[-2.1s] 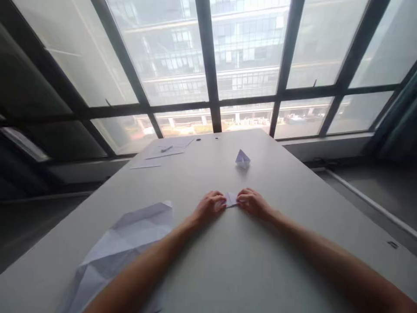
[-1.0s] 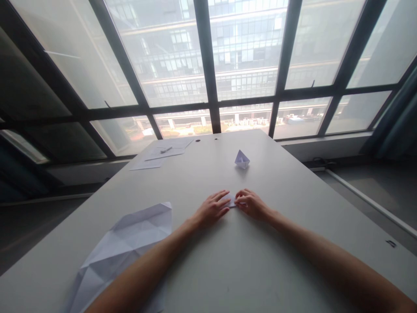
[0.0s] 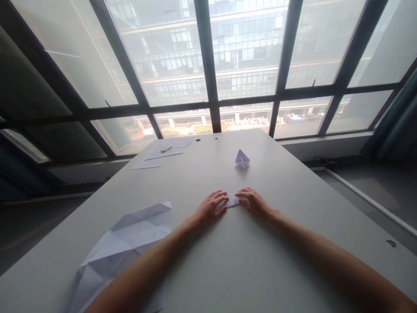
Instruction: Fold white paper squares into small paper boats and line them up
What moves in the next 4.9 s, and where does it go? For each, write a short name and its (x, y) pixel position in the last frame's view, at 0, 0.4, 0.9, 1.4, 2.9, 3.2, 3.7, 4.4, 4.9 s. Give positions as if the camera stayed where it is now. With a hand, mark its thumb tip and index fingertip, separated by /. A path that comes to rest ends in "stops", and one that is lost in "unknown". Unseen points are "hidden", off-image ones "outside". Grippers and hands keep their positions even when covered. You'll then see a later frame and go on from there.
left hand: (226, 207)/(230, 200) (225, 207)/(231, 202) (227, 207)/(227, 201) (223, 200)/(228, 189) (230, 213)/(231, 201) (228, 210)/(229, 201) (227, 206)/(229, 196) (226, 204)/(226, 193) (226, 198)/(228, 201)
right hand: (240, 200)/(234, 199) (239, 203)/(234, 202) (236, 206)/(233, 201) (238, 199)/(236, 189) (234, 210)/(231, 196) (234, 209)/(231, 195) (234, 207)/(232, 196) (235, 207)/(234, 196) (234, 200)/(236, 204)

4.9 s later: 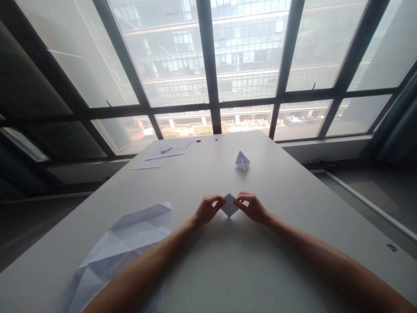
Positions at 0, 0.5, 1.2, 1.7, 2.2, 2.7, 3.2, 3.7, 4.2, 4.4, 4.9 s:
white folded paper boat: (229, 205) (230, 205) (230, 204) (230, 202) (231, 195) (230, 189) (228, 190) (226, 201) (234, 212) (234, 213) (233, 217)
left hand: (226, 200)/(227, 203) (225, 200)/(225, 205) (225, 200)/(226, 204) (222, 198)/(225, 200) (220, 195)/(220, 196) (214, 190)/(214, 193) (214, 189)/(213, 187) (222, 196)/(217, 186) (232, 205)/(231, 204) stops
right hand: (234, 202)/(235, 206) (235, 201)/(235, 206) (236, 200)/(236, 205) (239, 196)/(238, 199) (243, 190)/(243, 192) (246, 188)/(247, 189) (242, 194)/(245, 194) (233, 205)/(233, 190) (230, 206)/(233, 208) (229, 206)/(232, 210) (228, 211)/(233, 214)

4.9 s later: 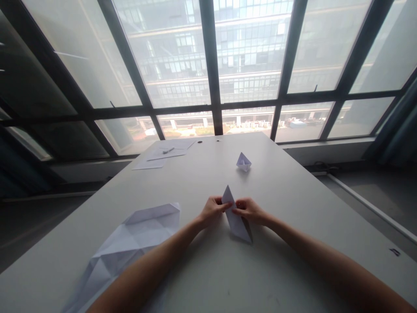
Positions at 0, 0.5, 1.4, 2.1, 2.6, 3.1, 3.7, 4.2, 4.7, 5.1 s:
white folded paper boat: (236, 217) (238, 215) (231, 205) (230, 202) (227, 195) (227, 199) (229, 203) (231, 204) stops
left hand: (233, 203)/(233, 206) (231, 203)/(232, 199) (229, 200)/(227, 187) (225, 195)/(221, 183) (226, 196)/(221, 191) (227, 198)/(220, 188) (229, 199)/(221, 190) (228, 200)/(222, 191) (227, 202)/(227, 194) (225, 202)/(224, 198)
right hand: (231, 210)/(236, 214) (233, 206)/(233, 208) (231, 216)/(227, 214) (233, 210)/(228, 207) (228, 219)/(221, 207) (234, 203)/(232, 201) (240, 202)/(238, 201) (243, 202)/(239, 201) (242, 202)/(237, 202) (243, 201)/(243, 200)

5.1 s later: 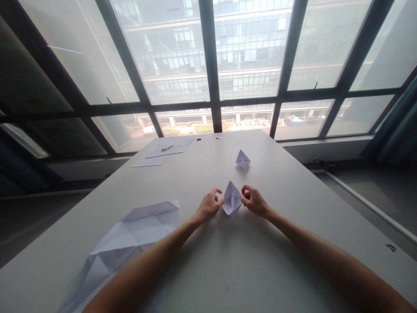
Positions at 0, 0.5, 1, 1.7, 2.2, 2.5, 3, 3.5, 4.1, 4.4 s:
white folded paper boat: (231, 199) (233, 198) (233, 200) (231, 200) (228, 201) (242, 186) (260, 156) stops
left hand: (224, 199)/(223, 195) (221, 203)/(221, 193) (220, 198)/(220, 195) (218, 196)/(219, 192) (219, 198)/(220, 195) (217, 196)/(218, 194) (216, 197)/(218, 194) (216, 197)/(218, 195) (230, 173)/(232, 171) (223, 177)/(227, 177)
right hand: (242, 198)/(241, 197) (245, 200)/(247, 198) (244, 197)/(247, 198) (234, 196)/(236, 201) (229, 199)/(230, 202) (243, 182)/(247, 186) (261, 152)/(263, 154) (259, 152)/(262, 156) (260, 158)/(263, 165) (231, 183)/(235, 190)

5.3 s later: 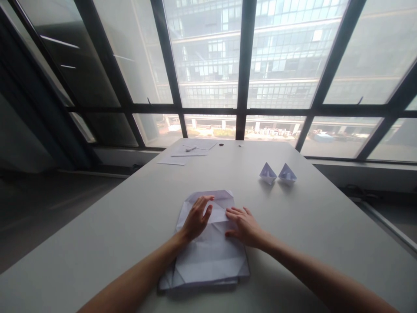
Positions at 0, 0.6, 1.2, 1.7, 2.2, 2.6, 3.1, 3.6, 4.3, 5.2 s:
creased white paper sheet: (208, 238) (262, 245) (264, 242) (262, 244) (257, 230) (252, 219) (258, 213) (258, 228) (251, 226) (249, 226)
creased white paper sheet: (202, 248) (187, 242) stops
left hand: (211, 206)/(215, 200) (196, 222)/(202, 211) (261, 240)/(262, 211) (252, 241)/(256, 214) (254, 224)/(255, 227) (243, 204)/(244, 205) (250, 215)/(239, 192) (258, 239)/(261, 219) (255, 232)/(254, 210) (257, 236)/(259, 211)
right hand: (225, 236)/(222, 216) (282, 241)/(272, 220) (284, 241)/(277, 215) (282, 238)/(277, 222) unknown

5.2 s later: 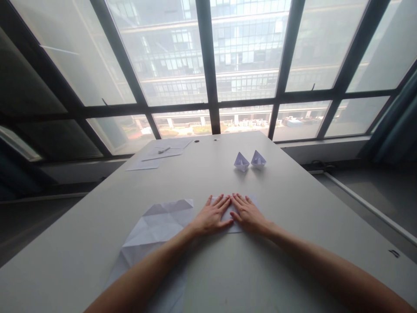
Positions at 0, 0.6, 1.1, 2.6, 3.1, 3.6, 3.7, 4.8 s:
right hand: (231, 214)/(230, 197) (238, 207)/(242, 193) (233, 214)/(231, 198) (234, 211)/(242, 194) (235, 212)/(235, 197) (235, 212)/(236, 196) (235, 211)/(239, 196) (250, 166)/(249, 165)

